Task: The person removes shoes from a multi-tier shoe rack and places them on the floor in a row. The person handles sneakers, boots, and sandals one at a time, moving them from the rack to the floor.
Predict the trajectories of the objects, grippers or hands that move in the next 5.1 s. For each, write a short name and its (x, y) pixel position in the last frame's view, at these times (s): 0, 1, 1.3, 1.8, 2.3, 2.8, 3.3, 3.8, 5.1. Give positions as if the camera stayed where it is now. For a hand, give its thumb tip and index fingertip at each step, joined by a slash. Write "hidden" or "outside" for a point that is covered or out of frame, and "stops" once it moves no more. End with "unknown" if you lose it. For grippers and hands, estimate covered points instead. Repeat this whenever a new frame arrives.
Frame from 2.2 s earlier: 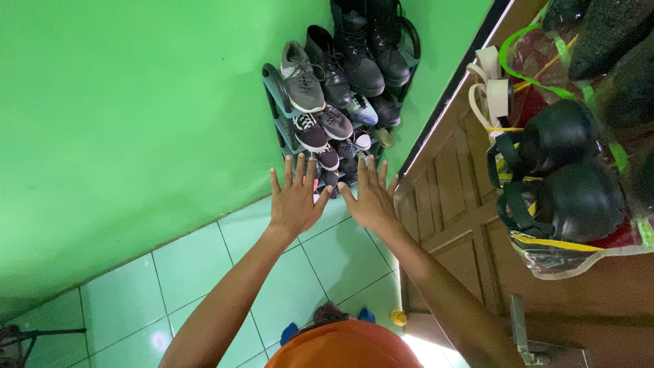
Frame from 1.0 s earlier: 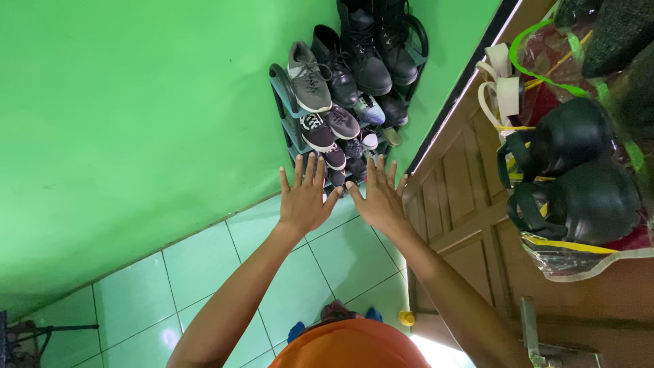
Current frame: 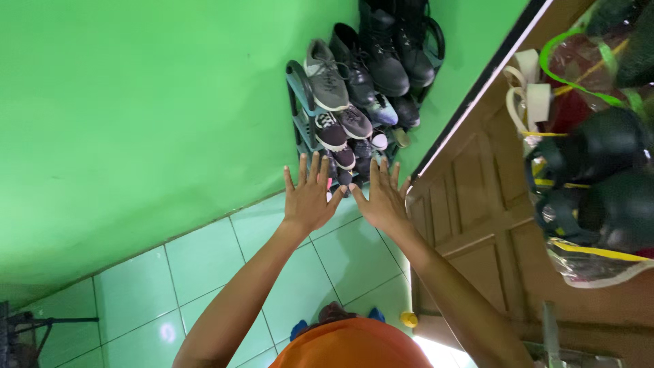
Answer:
black lace-up boot: (382, 51) (382, 51) (382, 51) (382, 51) (384, 54) (392, 52) (390, 40) stops
left hand: (344, 189)/(323, 157) (323, 166)/(305, 137) (354, 129)/(338, 100) (383, 74)/(376, 43) (387, 30)/(386, 26) (386, 16)/(392, 7) (373, 26)/(359, 17) (360, 83)/(343, 73) (399, 96)/(392, 109)
right hand: (352, 188)/(377, 159) (334, 160)/(357, 139) (362, 119)/(384, 102) (394, 89)/(413, 77) (415, 87)/(433, 80) (406, 97)/(426, 89) (395, 95)/(413, 96) (372, 107)/(382, 111) (424, 85)/(420, 100)

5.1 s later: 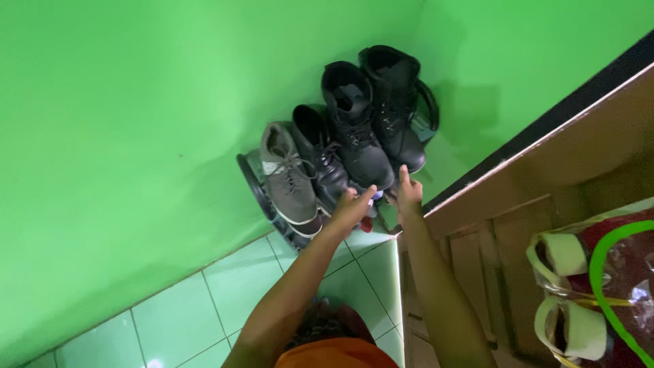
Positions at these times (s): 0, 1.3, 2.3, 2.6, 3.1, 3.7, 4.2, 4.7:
black lace-up boot: (356, 128) (332, 102) (122, 283) (172, 297) (248, 275) (264, 263) stops
black lace-up boot: (394, 110) (396, 88) (182, 250) (213, 275) (267, 265) (281, 254) stops
left hand: (371, 191)/(364, 198) (338, 175)/(328, 172) (163, 332)/(172, 315) (194, 334)/(195, 329) (258, 293)/(254, 298) (271, 277)/(272, 278) (273, 275)/(274, 275) (275, 279)/(265, 278)
right hand: (404, 167)/(401, 178) (398, 160)/(397, 155) (227, 293)/(241, 275) (244, 307)/(254, 297) (279, 279)/(285, 276) (291, 269)/(293, 268) (293, 266)/(294, 264) (292, 273)/(300, 265)

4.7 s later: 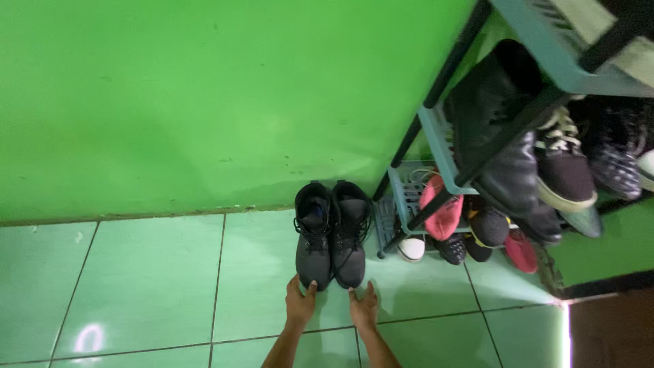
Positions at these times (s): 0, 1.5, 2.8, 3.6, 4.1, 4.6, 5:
black lace-up boot: (314, 235) (309, 218) stops
black lace-up boot: (349, 233) (349, 218) stops
grey sneaker: hidden hidden hidden hidden outside (258, 228) (260, 251)

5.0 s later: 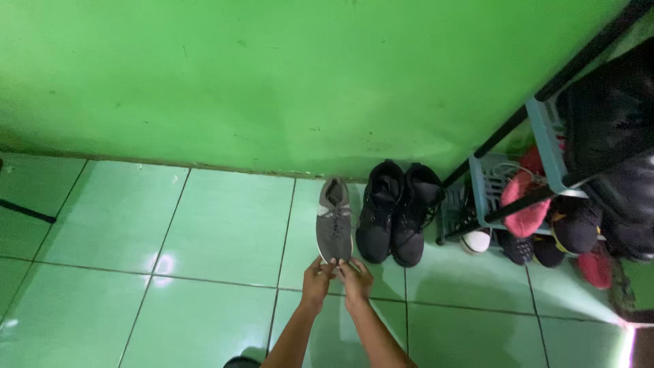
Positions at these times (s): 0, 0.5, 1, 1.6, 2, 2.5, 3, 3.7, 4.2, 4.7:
grey sneaker: (334, 221) (340, 224) (349, 218) (355, 205) stops
left hand: (335, 261)/(330, 255) (335, 264)/(328, 256) (342, 263)/(338, 255) (369, 246)/(365, 236) (419, 234)/(414, 224) outside unknown
right hand: (343, 261)/(348, 258) (344, 259)/(346, 256) (352, 251)/(361, 248) (382, 246)/(383, 238) (436, 247)/(429, 242) outside unknown

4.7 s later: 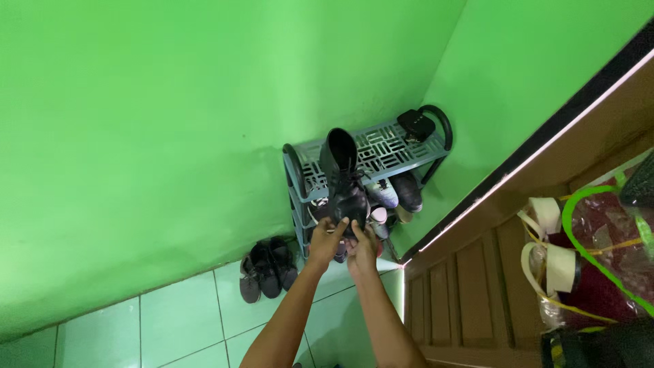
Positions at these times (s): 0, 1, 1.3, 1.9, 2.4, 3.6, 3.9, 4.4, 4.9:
shiny black leather ankle shoe: (344, 182) (200, 235) (188, 260) (224, 279) (240, 289) (241, 290) (240, 294) (233, 293) (233, 293)
left hand: (347, 219)/(341, 224) (200, 284)/(206, 277) (185, 297)/(191, 306) (219, 307)/(222, 301) (242, 315)/(240, 313) (244, 310)/(241, 312) (248, 311)/(241, 313) (259, 307)/(257, 302) (283, 311)/(278, 300)
right hand: (355, 222)/(357, 218) (230, 271)/(231, 272) (206, 291)/(214, 293) (236, 303)/(239, 302) (248, 308)/(253, 306) (269, 313)/(268, 312) (271, 311)/(270, 310) (277, 306)/(276, 303) (309, 301)/(307, 295)

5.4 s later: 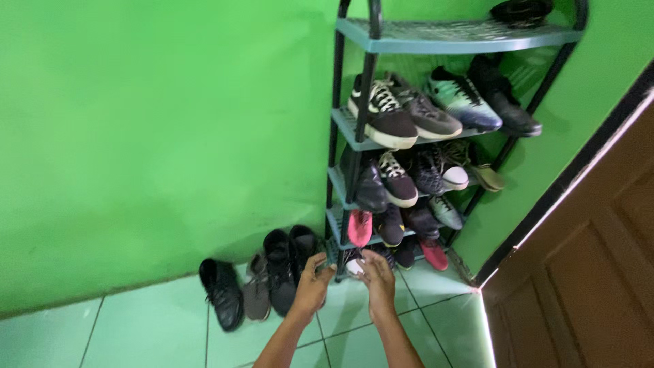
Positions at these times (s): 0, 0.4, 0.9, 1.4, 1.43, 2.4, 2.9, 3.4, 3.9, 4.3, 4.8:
black sneaker with white laces and stripe: (382, 112) (382, 112) (382, 112) (382, 112) (382, 112) (385, 104) (396, 106) (457, 93) outside outside outside
left hand: (334, 266)/(327, 254) (354, 226)/(347, 216) (376, 150)/(367, 150) (375, 144)/(370, 151) (376, 142)/(371, 150) (384, 94)/(376, 111) (392, 88)/(386, 101) (471, 53)/(457, 68) outside outside outside
right hand: (368, 259)/(365, 253) (393, 230)/(389, 225) (409, 155)/(402, 157) (413, 141)/(400, 147) (413, 139)/(399, 145) (418, 90)/(407, 107) (422, 110)/(419, 122) (501, 140)/(476, 159) outside/(383, 13) outside outside

